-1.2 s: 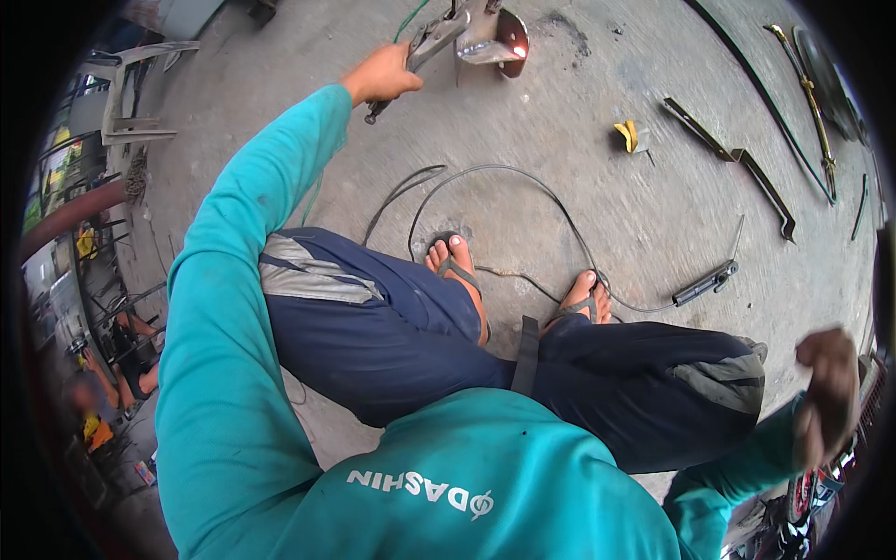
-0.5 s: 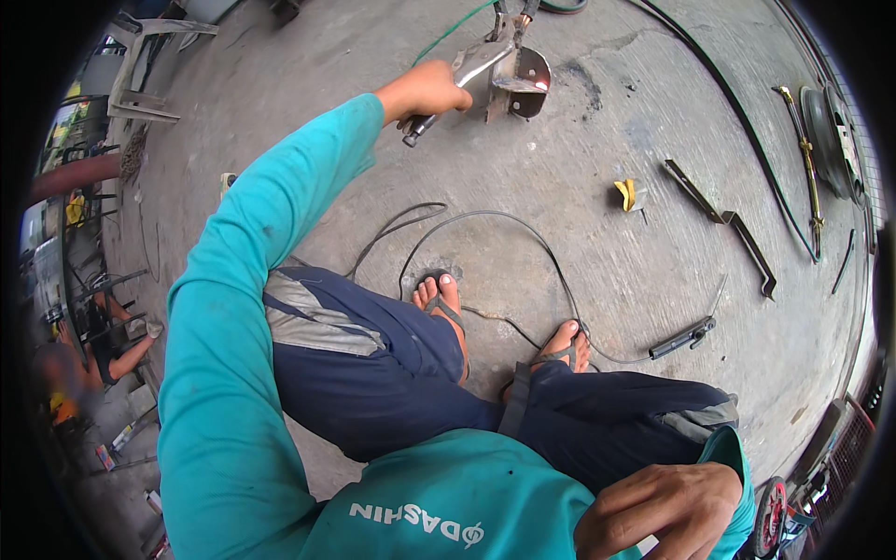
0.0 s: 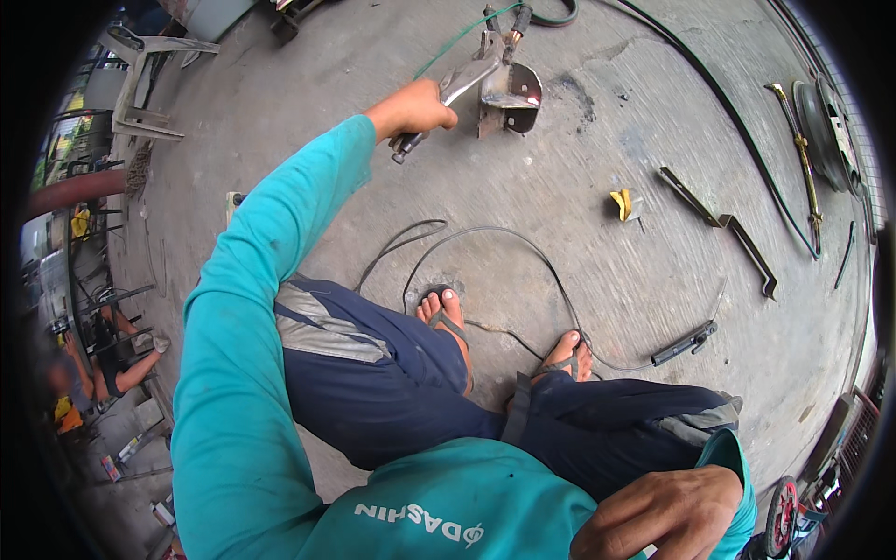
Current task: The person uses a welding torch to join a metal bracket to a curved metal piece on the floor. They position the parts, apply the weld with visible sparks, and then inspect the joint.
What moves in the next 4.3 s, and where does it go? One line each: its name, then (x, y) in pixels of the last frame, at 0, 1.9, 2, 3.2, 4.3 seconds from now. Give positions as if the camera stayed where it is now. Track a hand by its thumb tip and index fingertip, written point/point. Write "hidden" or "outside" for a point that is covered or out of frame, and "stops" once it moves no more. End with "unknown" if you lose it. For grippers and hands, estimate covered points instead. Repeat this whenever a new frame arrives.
silver locking pliers: (451, 90) (452, 90) (451, 92) (466, 115) (446, 142)
welded steel bracket: (508, 97) (502, 97) (503, 99) (537, 110) (473, 166)
welding ground clamp with green wire: (507, 32) hidden hidden (497, 58) (524, 118)
left hand: (452, 124)/(433, 119) (465, 113)/(443, 109) (466, 114)/(443, 111) (478, 134)/(475, 132) (430, 166)/(431, 139)
right hand: outside (616, 447)/(603, 406) (615, 448)/(602, 407) (628, 411)/(622, 362) (631, 409)/(627, 366)

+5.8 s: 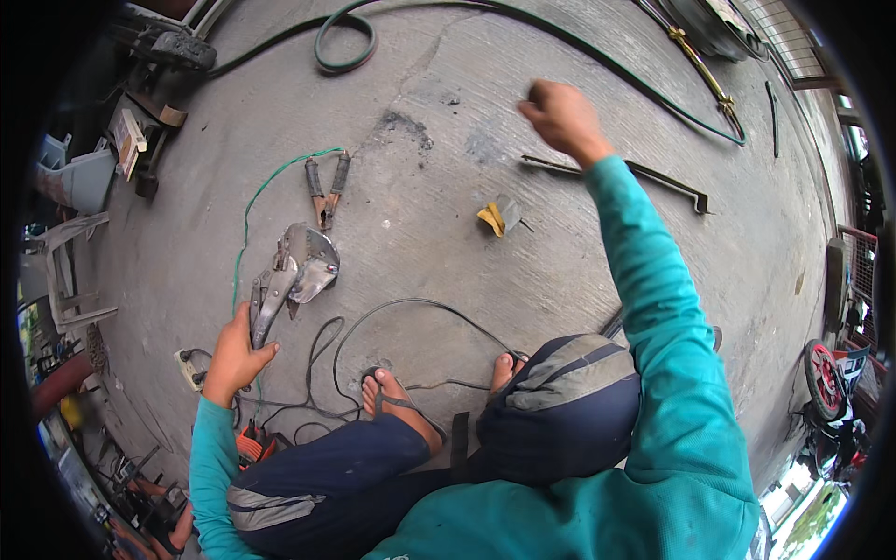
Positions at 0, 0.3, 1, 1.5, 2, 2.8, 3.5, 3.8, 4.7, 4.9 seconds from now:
silver locking pliers: (273, 294) (275, 270) (350, 240) (347, 232) (361, 223) (371, 227) (404, 234) (402, 220) (418, 205) (409, 207)
welded steel bracket: (314, 263) (322, 253) (410, 229) (409, 217) (419, 216) (423, 221) (457, 220) (453, 215) (463, 213) (454, 213)
long bent flat metal bar with holes: (626, 167) (628, 166) (744, 181) (673, 255) (630, 233) (630, 178) (643, 190) (627, 228) (691, 194) (665, 184)
left hand: (273, 348)/(252, 304) (259, 322)/(247, 292) (350, 289)/(336, 268) (352, 273)/(341, 263) (356, 269)/(339, 250) (356, 274)/(341, 253) (378, 274)/(365, 254) (380, 266)/(367, 243) (386, 253)/(374, 229) (383, 251)/(371, 227)
right hand: (525, 107)/(539, 104) (647, 158)/(653, 168) (768, 156)/(727, 128) (785, 258)/(666, 246) (683, 194)/(569, 208) (671, 142)/(582, 160) (683, 157)/(582, 168) (680, 197)/(594, 202) (744, 169)/(667, 173) (715, 141)/(649, 166)

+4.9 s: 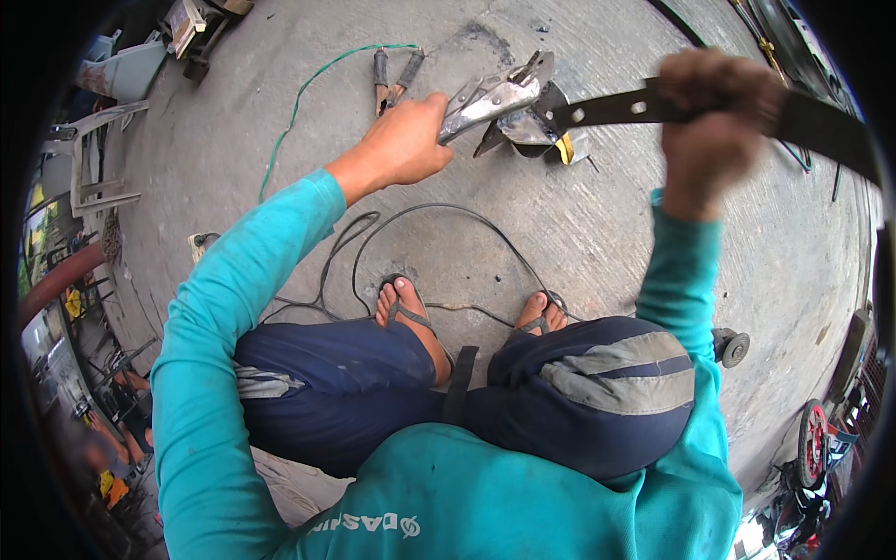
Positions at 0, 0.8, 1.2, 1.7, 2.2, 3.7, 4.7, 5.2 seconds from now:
silver locking pliers: (479, 108) (492, 104) (489, 107) (499, 117) (436, 176) (496, 132) (463, 172) (454, 166)
welded steel bracket: (525, 125) (538, 127) (535, 130) (541, 139) (528, 122) (532, 145) (514, 146) (507, 148)
long bent flat metal bar with holes: (763, 109) (755, 95) (757, 93) (747, 86) (784, 182) (748, 190) (700, 120) (723, 123)
left hand: (440, 145)/(433, 120) (438, 143)/(433, 116) (441, 143)/(436, 116) (449, 143)/(445, 118) (455, 188)/(452, 191) (477, 170)/(455, 133) (423, 218)/(416, 183) (419, 213)/(411, 177)
right hand: (804, 96)/(745, 100) (779, 59)/(741, 72) (778, 61)/(744, 73) (751, 62)/(714, 71) (795, 159)/(769, 160) (798, 211)/(764, 199) (761, 102)/(704, 120) (798, 128)/(755, 133)

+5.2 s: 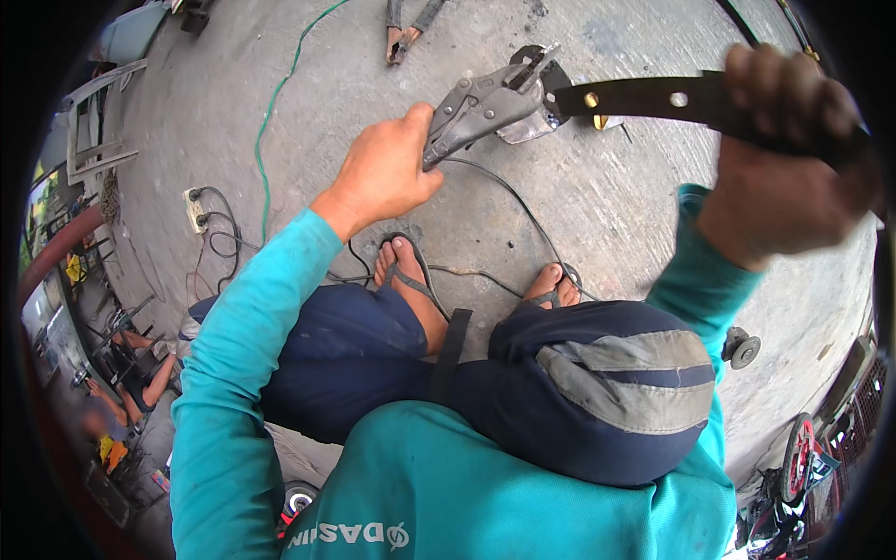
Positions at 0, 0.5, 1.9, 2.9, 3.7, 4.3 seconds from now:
silver locking pliers: (470, 118) (463, 118) (419, 93) (465, 155) (595, 162) (606, 160)
welded steel bracket: (533, 104) (531, 103) (493, 83) (543, 65) (533, 58) (584, 59)
long bent flat metal bar with holes: (798, 123) (808, 132) (811, 195) (802, 224) (673, 96) (657, 86)
left hand: (427, 168)/(420, 127) (421, 168)/(415, 126) (395, 145)/(387, 113) (473, 153)/(508, 167) (593, 139)/(614, 147) (647, 174)/(655, 178)

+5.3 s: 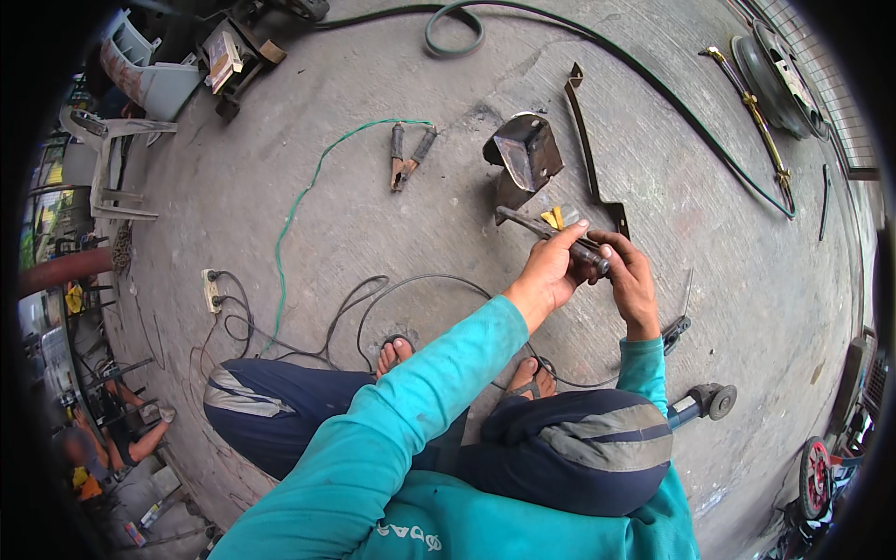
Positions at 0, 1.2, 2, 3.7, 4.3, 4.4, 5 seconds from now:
silver locking pliers: (552, 237) (554, 232) (537, 245) (582, 208) (577, 206) (565, 202) (525, 219)
welded steel bracket: (522, 158) (523, 158) (530, 163) (531, 156) (543, 151) (539, 143) (543, 158)
long bent flat metal bar with holes: (598, 193) (598, 193) (596, 162) (721, 259) (700, 240) (695, 217) (646, 56)
left hand: (581, 227)/(586, 239) (602, 241)/(601, 241) (575, 259)/(580, 266) (670, 204)/(663, 199) (632, 182)/(647, 185) (609, 197)/(625, 192) (568, 251)/(556, 247)
right hand: (603, 248)/(588, 239) (609, 255)/(604, 249) (583, 154)/(602, 156) (773, 266)/(713, 252) (716, 216)/(672, 215) (690, 177)/(655, 187) (607, 42)/(592, 86)

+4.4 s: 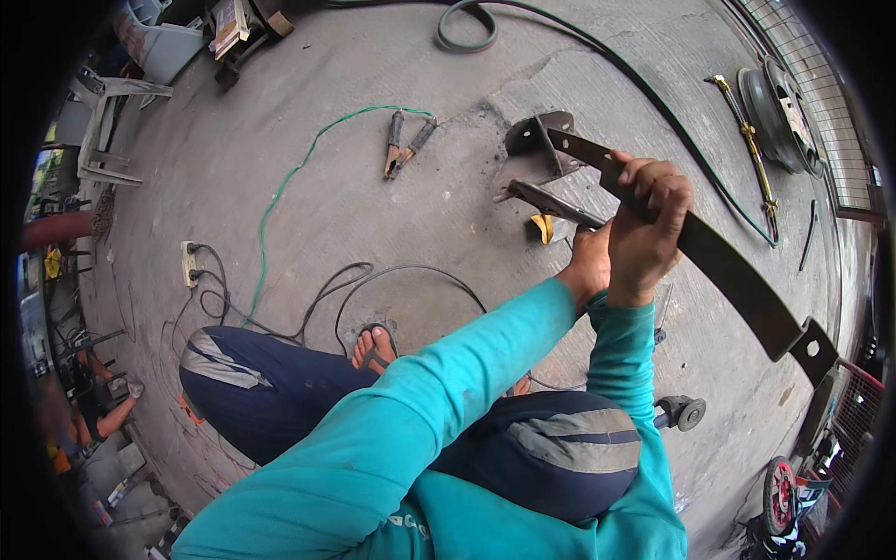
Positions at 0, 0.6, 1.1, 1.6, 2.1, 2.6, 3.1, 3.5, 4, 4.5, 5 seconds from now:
silver locking pliers: (560, 207) (520, 219) (524, 204) (498, 159) (504, 218) (526, 248) (531, 249) (529, 247) (556, 250) (574, 250) (578, 251)
welded steel bracket: (540, 148) (543, 163) (551, 162) (541, 109) (546, 171) (532, 172) (535, 177) (550, 188) stops
long bent flat metal bar with holes: (689, 235) (665, 84) (638, 76) (761, 249) (632, 142) (639, 183) stops
left hand: (603, 208)/(619, 205) (558, 255)/(546, 249) (551, 247)/(542, 240) (463, 201)/(453, 178) (530, 252)/(520, 246) (563, 277)/(565, 269) (563, 265)/(564, 279) (549, 262)/(543, 266) (573, 288)/(559, 256) (583, 279)/(545, 227) (584, 281)/(548, 222)
right hand: (690, 199)/(655, 204) (635, 67)/(612, 103) (593, 78)/(584, 114) (770, 232)/(733, 237) (614, 132)/(619, 158) (590, 240)/(591, 243) (568, 286)/(561, 280) (594, 271)/(590, 274) (565, 322)/(532, 297) (589, 302)/(529, 275) (595, 296)/(528, 269)

